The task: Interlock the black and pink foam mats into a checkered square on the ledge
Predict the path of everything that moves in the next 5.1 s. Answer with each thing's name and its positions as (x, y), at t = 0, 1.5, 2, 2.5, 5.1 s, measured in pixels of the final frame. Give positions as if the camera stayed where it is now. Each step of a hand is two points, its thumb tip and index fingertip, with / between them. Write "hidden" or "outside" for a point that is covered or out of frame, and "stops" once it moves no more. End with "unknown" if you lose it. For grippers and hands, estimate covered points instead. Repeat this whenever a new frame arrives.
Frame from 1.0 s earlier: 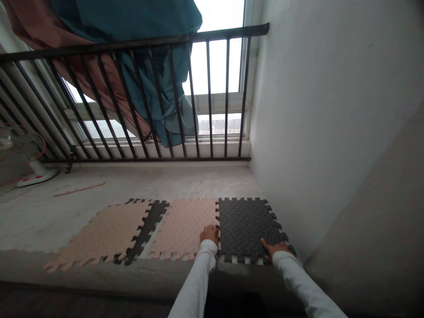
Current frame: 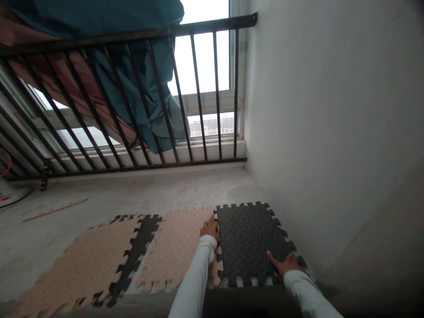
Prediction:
black foam mat: (252, 240) (248, 233) stops
pink foam mat: (81, 267) (81, 267) (96, 262) (111, 258) (235, 190)
left hand: (218, 231)/(218, 226) (213, 230)/(214, 218) unknown
right hand: (278, 274)/(269, 253) (280, 276)/(268, 253) (278, 270)/(267, 250) (278, 273)/(266, 250) (241, 207)/(246, 198)

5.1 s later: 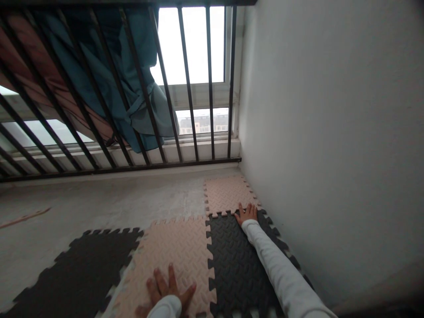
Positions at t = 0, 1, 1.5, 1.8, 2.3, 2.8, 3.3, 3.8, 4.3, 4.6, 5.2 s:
black foam mat: (78, 274) (78, 274) (78, 274) (78, 274) (78, 274) (72, 288) (154, 211) (180, 201) stops
left hand: (190, 283)/(167, 268) (190, 283)/(169, 266) (189, 284)/(170, 266) (189, 286)/(171, 264) (172, 310)/(166, 269) outside (180, 210)/(182, 203) (206, 211)/(208, 202) (206, 212)/(209, 204) stops
right hand: (235, 214)/(241, 203) (220, 211)/(227, 207) (204, 221)/(208, 208) (203, 230)/(204, 218) (224, 216)/(227, 207) stops

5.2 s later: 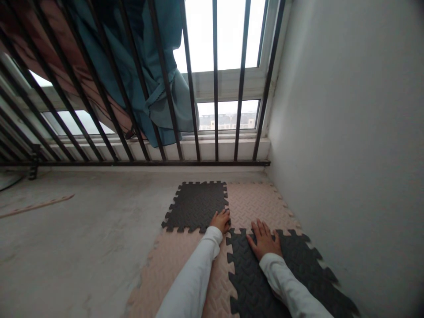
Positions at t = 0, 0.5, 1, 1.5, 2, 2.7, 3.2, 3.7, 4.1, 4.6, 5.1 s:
left hand: (227, 226)/(231, 218) (234, 229)/(231, 216) (218, 235)/(206, 221) (196, 237)/(189, 223) (185, 239)/(181, 225) (190, 246)/(182, 227) (190, 247)/(181, 228) (190, 247)/(181, 228) (191, 246)/(182, 227) (189, 246)/(185, 228) (193, 253)/(194, 239)

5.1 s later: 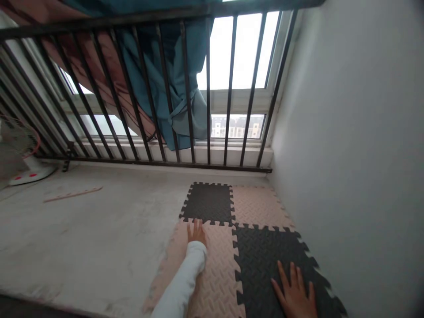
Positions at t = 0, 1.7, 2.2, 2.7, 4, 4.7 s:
black foam mat: (280, 269) (280, 269) (274, 283) (274, 287) (270, 288) (270, 288)
pink foam mat: (200, 265) (194, 280) (184, 312) (183, 306) outside (199, 216)
left hand: (205, 238)/(205, 229) outside outside outside unknown
right hand: (274, 282)/(280, 264) outside outside/(291, 296) outside/(278, 295) outside/(272, 290) outside/(276, 296)

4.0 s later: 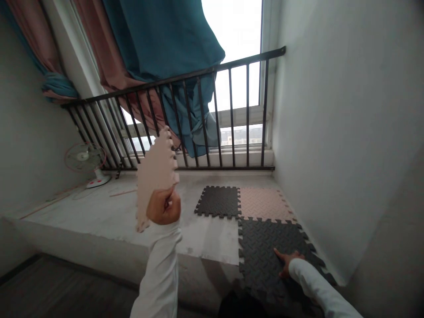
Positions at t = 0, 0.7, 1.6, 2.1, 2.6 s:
pink foam mat: (156, 175) (215, 200) stops
black foam mat: (219, 201) (219, 201) (213, 217) stops
left hand: (175, 192)/(177, 191) (229, 216)/(230, 213) (234, 215)/(236, 216) (239, 220)/(239, 215) (238, 217)/(239, 214)
right hand: (283, 278)/(274, 250) (283, 285)/(275, 251) (282, 289)/(275, 250) (282, 290)/(276, 249) (283, 292)/(276, 250)

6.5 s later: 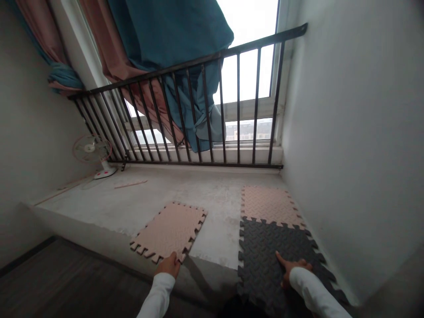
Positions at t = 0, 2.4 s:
pink foam mat: (170, 231) (185, 222)
pink foam mat: (269, 205) (158, 217)
left hand: (175, 259)/(176, 260) (135, 227)/(136, 223)

